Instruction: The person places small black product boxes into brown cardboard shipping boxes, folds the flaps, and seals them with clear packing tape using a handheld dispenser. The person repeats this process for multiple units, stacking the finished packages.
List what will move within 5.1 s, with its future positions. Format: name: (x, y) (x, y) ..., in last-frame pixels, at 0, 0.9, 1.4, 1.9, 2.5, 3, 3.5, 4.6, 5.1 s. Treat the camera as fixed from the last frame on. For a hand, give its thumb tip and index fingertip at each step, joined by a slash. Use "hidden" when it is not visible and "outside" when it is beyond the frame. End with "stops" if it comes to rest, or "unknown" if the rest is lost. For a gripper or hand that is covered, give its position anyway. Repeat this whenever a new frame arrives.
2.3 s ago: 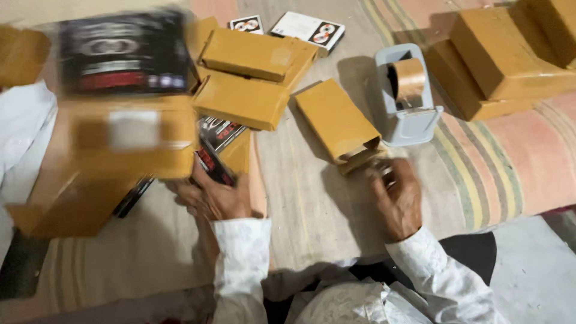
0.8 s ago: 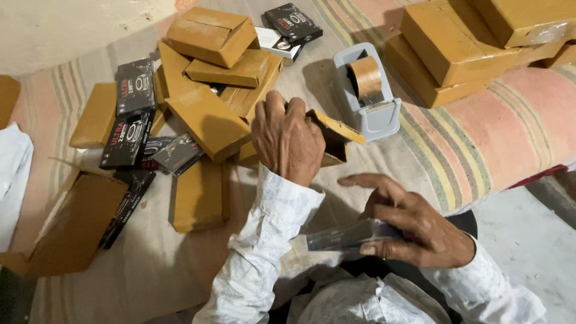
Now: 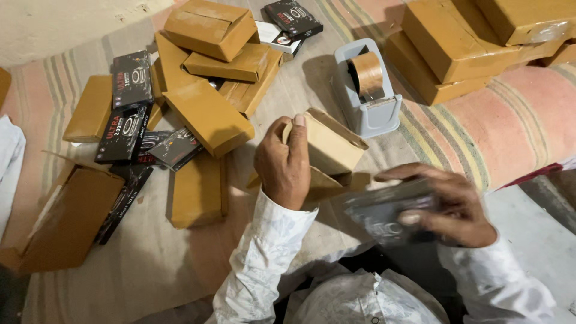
brown cardboard shipping box: (311, 167) (304, 174) (288, 157) (294, 158) (298, 163) (294, 162) (294, 164) (286, 165) (297, 168)
black smartwatch product box: (392, 213) (341, 123) (291, 137) (296, 142) hidden hidden hidden hidden hidden
left hand: (298, 118)/(296, 129) (274, 111)/(293, 133) (246, 121)/(250, 116) (261, 135)/(269, 132) (273, 136)/(275, 126) (266, 145)/(261, 128) (279, 149)/(259, 126) (296, 157)/(286, 146) (300, 150)/(303, 137)
right hand: (414, 214)/(400, 193) (359, 145)/(401, 93) (321, 165)/(326, 129) (321, 157)/(330, 134) (324, 145)/(313, 134) (313, 147)/(303, 134) (325, 138)/(310, 128) (315, 167)/(319, 163) (320, 153)/(322, 135)

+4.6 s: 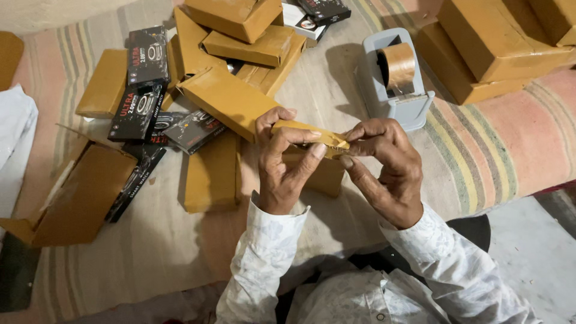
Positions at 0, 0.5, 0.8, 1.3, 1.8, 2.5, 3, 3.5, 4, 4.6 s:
brown cardboard shipping box: (313, 157) (325, 162) (318, 151) (327, 143) (308, 137) (305, 143) (303, 145) (301, 147) (294, 149) (299, 155)
strip of clear tape: hidden hidden hidden hidden hidden (394, 78) (402, 102) (406, 115) (392, 152) (345, 155)
left hand: (325, 149)/(315, 137) (330, 142)/(334, 128) (342, 166)/(334, 128) (350, 153)/(336, 122) (355, 148)/(360, 115) (381, 121)/(346, 111) (376, 122)/(345, 111) (377, 125)/(344, 112) (354, 151)/(346, 123) (350, 170)/(307, 130)
right hand: (345, 161)/(349, 157) (351, 147)/(356, 128) (342, 158)/(340, 137) (353, 150)/(354, 133) (416, 123)/(418, 127) (395, 71)/(413, 84) (410, 102)/(411, 117) (408, 119)/(410, 134) (402, 153)/(403, 161) (342, 153)/(344, 115)

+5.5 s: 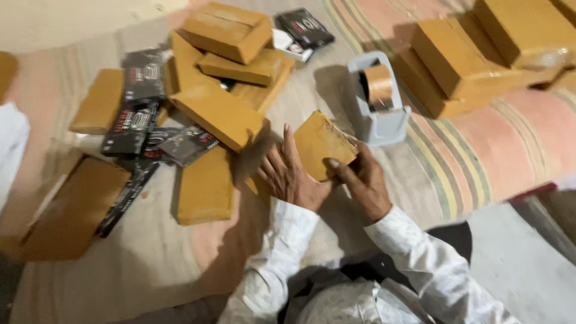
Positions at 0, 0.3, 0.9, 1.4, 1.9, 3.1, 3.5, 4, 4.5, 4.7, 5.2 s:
brown cardboard shipping box: (311, 151) (323, 157) (305, 160) (313, 167) (318, 176) (308, 171) (320, 176) (312, 164) (312, 172) (310, 167) (312, 163)
left hand: (337, 174)/(290, 126) (339, 155)/(289, 98) (311, 160)/(284, 133) (302, 150)/(288, 154) (283, 158)/(284, 142) (280, 147)/(276, 139) (299, 150)/(290, 150) (302, 145)/(291, 150) (322, 189)/(300, 147) (310, 196)/(302, 150) (310, 159)/(300, 142)
right hand: (336, 163)/(339, 142) (349, 137)/(342, 113) (312, 154)/(320, 133) (321, 142)/(333, 147) (358, 151)/(351, 136) (297, 155)/(307, 152) (340, 157)/(344, 151) (307, 149)/(324, 142) (318, 196)/(319, 149) (331, 193)/(320, 149) (319, 168)/(325, 142)

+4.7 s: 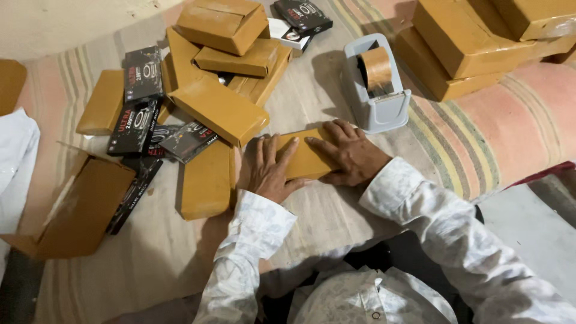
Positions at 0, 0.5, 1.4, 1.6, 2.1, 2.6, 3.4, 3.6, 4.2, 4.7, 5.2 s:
left hand: (306, 185)/(294, 138) (303, 147)/(293, 131) (295, 134)/(293, 132) (289, 133)/(285, 134) (297, 133)/(294, 133) (295, 133)/(291, 134) (302, 139)/(289, 127) (307, 161)/(290, 132) (301, 181)/(290, 150) (307, 143)/(292, 127) (303, 137)/(290, 138)
right hand: (326, 180)/(311, 137) (312, 156)/(317, 129) (306, 137)/(315, 130) (314, 137)/(321, 126) (307, 137)/(318, 130) (311, 136)/(320, 129) (305, 140)/(319, 125) (306, 165)/(315, 129) (326, 179)/(317, 143) (310, 148)/(324, 122) (309, 141)/(320, 128)

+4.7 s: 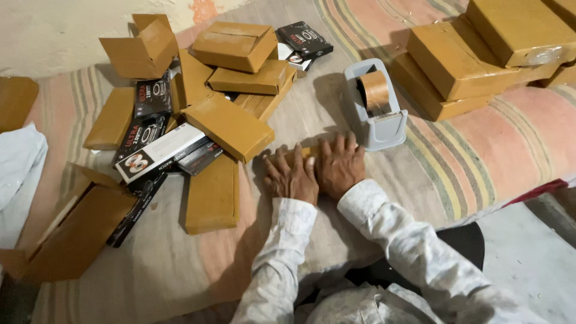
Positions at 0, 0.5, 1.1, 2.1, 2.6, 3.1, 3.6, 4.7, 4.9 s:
brown cardboard shipping box: (311, 166) (309, 167) (315, 168) (384, 95) (462, 38) (477, 52) stops
brown cardboard shipping box: (228, 126) (228, 126) (228, 126) (228, 126) (228, 126) (225, 119) (231, 114) (306, 176) (304, 185)
left hand: (309, 157)/(295, 142) (305, 151)/(292, 152) (311, 157)/(292, 147) (256, 179)/(262, 175) (266, 179)/(264, 179) (249, 154)/(244, 154) (260, 152)/(250, 144) (255, 198)/(262, 173) (256, 199)/(261, 176)
right hand: (312, 161)/(326, 137) (312, 155)/(321, 143) (316, 160)/(321, 139) (389, 155)/(423, 96) (459, 64)/(502, 37) (328, 178)/(325, 165) (334, 170)/(331, 162) (349, 165)/(347, 163) (356, 167)/(348, 167)

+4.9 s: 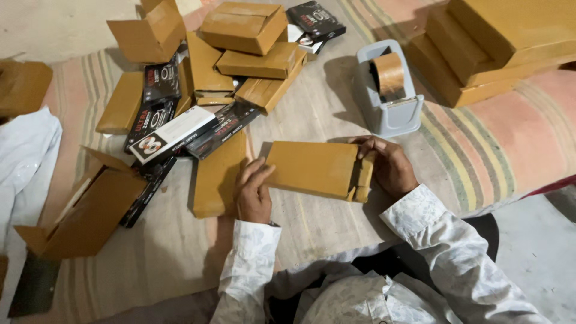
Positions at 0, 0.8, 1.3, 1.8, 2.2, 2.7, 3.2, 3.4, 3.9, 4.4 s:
brown cardboard shipping box: (315, 169) (310, 165) (307, 169) (306, 174) (307, 171) (306, 166) (314, 172) (281, 167) (297, 171) (311, 178)
black smartwatch product box: (222, 130) (222, 130) (222, 130) (222, 130) (244, 92) (255, 86) (345, 111) (403, 142) (462, 127) (483, 134)
flat brown cardboard box with an open end: (266, 88) (266, 88) (266, 88) (266, 88) (262, 106) (258, 108) (259, 93) stops
left hand: (266, 182)/(272, 159) (330, 184)/(307, 138) (335, 151)/(338, 126) (347, 136)/(337, 136) (279, 136)/(266, 117) (254, 115)/(220, 92) (313, 158)/(288, 122) (351, 191)/(327, 138) (342, 157)/(329, 122) (348, 147)/(333, 142)
right hand: (370, 151)/(362, 151) (366, 164)/(370, 146) (367, 166)/(356, 161) (372, 177)/(359, 185) (369, 175)/(357, 179) (364, 169)/(356, 161) (364, 167)/(360, 155) (413, 157)/(387, 145) (454, 153)/(439, 150) (460, 166)/(457, 153)

